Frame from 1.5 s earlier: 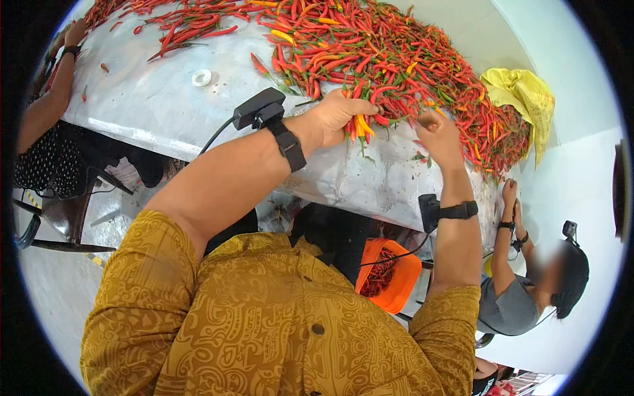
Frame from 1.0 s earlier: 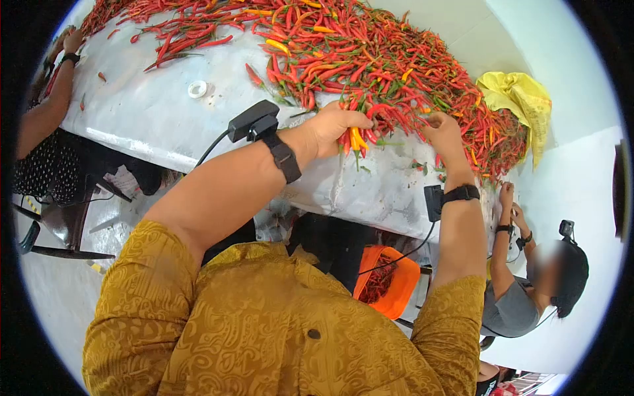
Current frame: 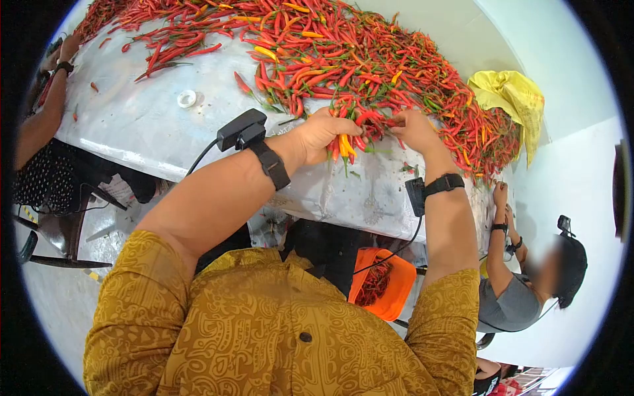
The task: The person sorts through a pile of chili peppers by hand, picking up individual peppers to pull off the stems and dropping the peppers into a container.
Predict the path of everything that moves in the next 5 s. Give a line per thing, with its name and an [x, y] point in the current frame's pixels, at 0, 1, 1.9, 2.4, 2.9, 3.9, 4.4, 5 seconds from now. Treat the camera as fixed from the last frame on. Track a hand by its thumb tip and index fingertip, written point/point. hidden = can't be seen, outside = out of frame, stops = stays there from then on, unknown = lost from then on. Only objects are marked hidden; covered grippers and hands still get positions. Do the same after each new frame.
right hand: [393, 129]/[395, 122] [393, 128]/[399, 123] [403, 118]/[409, 117] [412, 125]/[413, 123] [409, 138]/[409, 122] [394, 104]/[394, 95] [389, 106]/[389, 96] [406, 112]/[407, 108]

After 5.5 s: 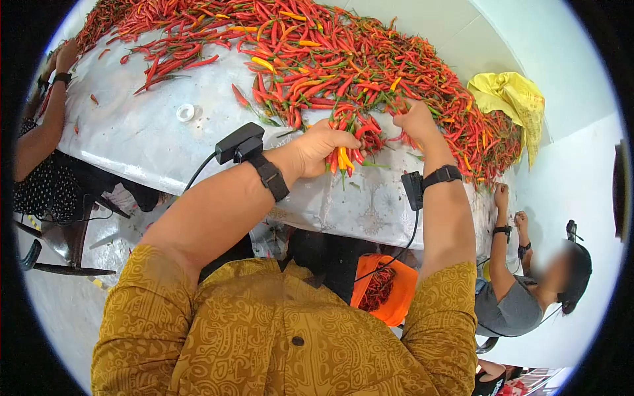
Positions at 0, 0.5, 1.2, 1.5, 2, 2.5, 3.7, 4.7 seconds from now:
bunch of red and yellow chili peppers: [343, 156] [343, 155] [367, 180] [384, 181] [394, 199] [457, 285] hidden hidden
left hand: [359, 144]/[364, 132] [358, 141]/[364, 132] [377, 151]/[381, 148] [391, 142]/[394, 145] [409, 173]/[391, 133] [322, 87]/[322, 62] [326, 120]/[334, 108] [324, 120]/[332, 111]
right hand: [393, 120]/[397, 117] [396, 124]/[400, 120] [380, 163]/[381, 149] [372, 175]/[385, 153] [396, 186]/[398, 173] [456, 280]/[463, 276] [409, 163]/[397, 135] [424, 168]/[428, 171]

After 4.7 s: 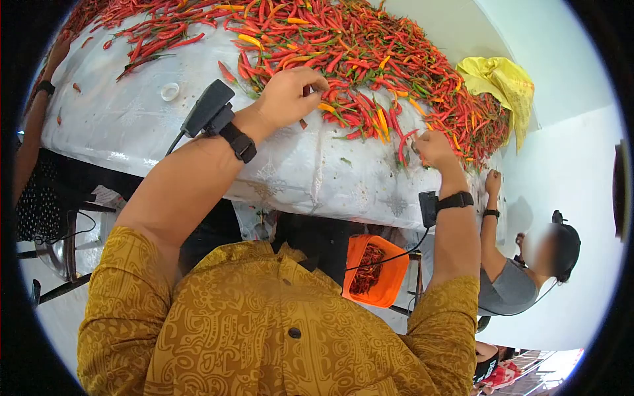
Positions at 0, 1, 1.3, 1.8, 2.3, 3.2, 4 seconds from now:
small bunch of red and orange chili peppers: hidden [406, 149] [423, 122] [402, 121] [417, 108] [421, 113] [408, 116]
right hand: [415, 146]/[418, 149] [405, 161]/[403, 148] [414, 133]/[418, 126] [404, 129]/[409, 130] [413, 102]/[413, 104] [412, 113]/[416, 109] [400, 123]/[403, 120]

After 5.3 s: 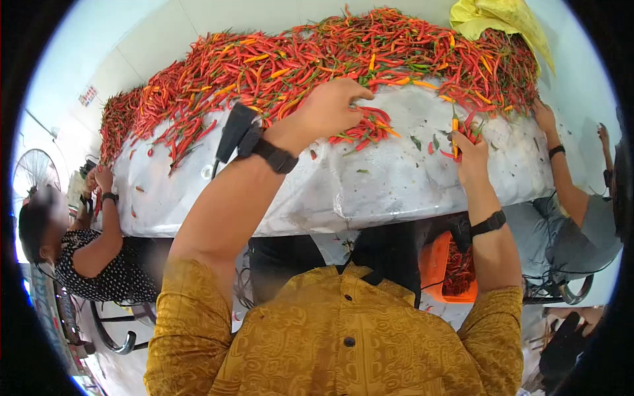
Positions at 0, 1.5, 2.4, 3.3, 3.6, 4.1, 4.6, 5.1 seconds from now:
orange chili pepper: [388, 130] [388, 130] [345, 137] [393, 143] [369, 120] [353, 152] [362, 140] [358, 142]
left hand: [357, 115]/[367, 98] [348, 158]/[364, 139] [330, 136]/[343, 122] [393, 156]/[378, 145] [367, 133]/[360, 127] [348, 166]/[338, 152] [353, 151]/[353, 141] [348, 144]/[355, 136]

